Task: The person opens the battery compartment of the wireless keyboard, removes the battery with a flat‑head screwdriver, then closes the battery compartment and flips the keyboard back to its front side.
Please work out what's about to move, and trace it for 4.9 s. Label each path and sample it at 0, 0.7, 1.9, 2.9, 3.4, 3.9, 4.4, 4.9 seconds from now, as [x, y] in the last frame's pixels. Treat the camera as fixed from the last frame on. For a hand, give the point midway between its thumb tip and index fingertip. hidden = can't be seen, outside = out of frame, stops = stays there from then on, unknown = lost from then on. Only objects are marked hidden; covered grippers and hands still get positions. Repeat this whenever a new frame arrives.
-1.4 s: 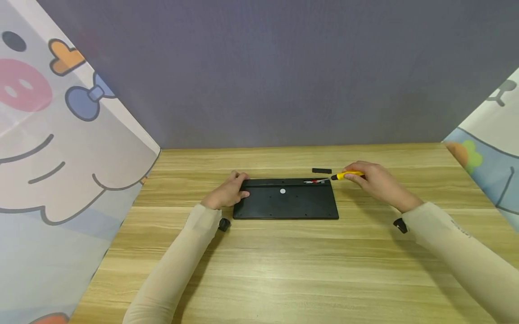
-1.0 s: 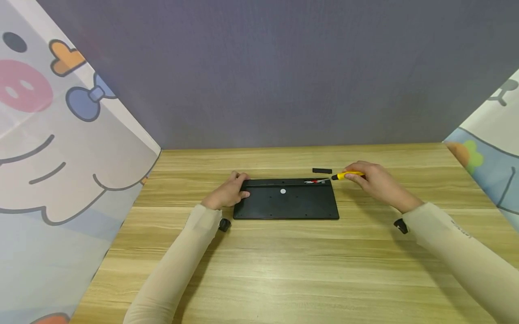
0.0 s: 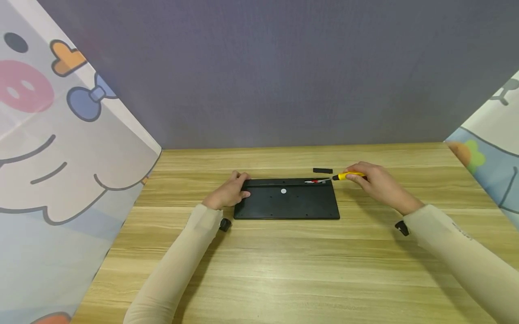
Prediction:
right hand: [349, 176] [358, 175] [347, 169] [345, 169] [341, 169] [343, 169] [350, 178] [348, 178]

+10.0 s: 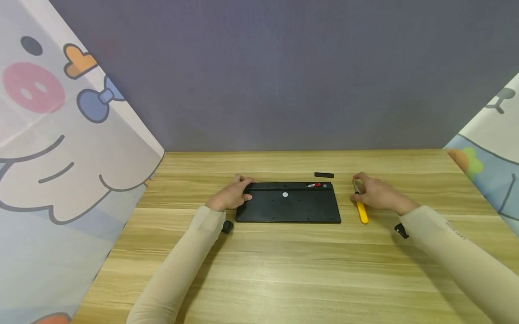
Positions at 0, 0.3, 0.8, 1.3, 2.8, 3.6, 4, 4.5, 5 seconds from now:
right hand: [355, 189] [356, 183] [354, 181] [331, 182] [321, 187] [321, 186] [319, 187] [321, 186] [325, 183]

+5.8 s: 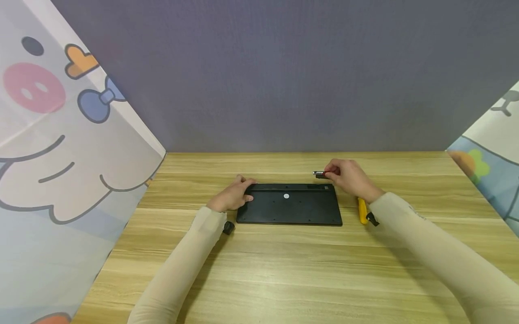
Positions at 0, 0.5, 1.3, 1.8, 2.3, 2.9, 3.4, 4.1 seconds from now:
red and silver battery: [320, 172] [314, 172] [305, 175] [296, 178] [281, 179] [271, 179] stops
right hand: [327, 175] [321, 175] [310, 176] [303, 180] [287, 181] [276, 181] [281, 176] [330, 173]

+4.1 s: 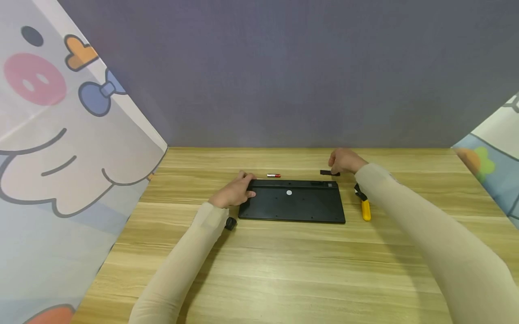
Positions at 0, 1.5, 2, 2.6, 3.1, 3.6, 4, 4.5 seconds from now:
small black battery cover: [329, 173] [324, 182] [322, 183] stops
right hand: [333, 170] [323, 183] [324, 183] [324, 184] stops

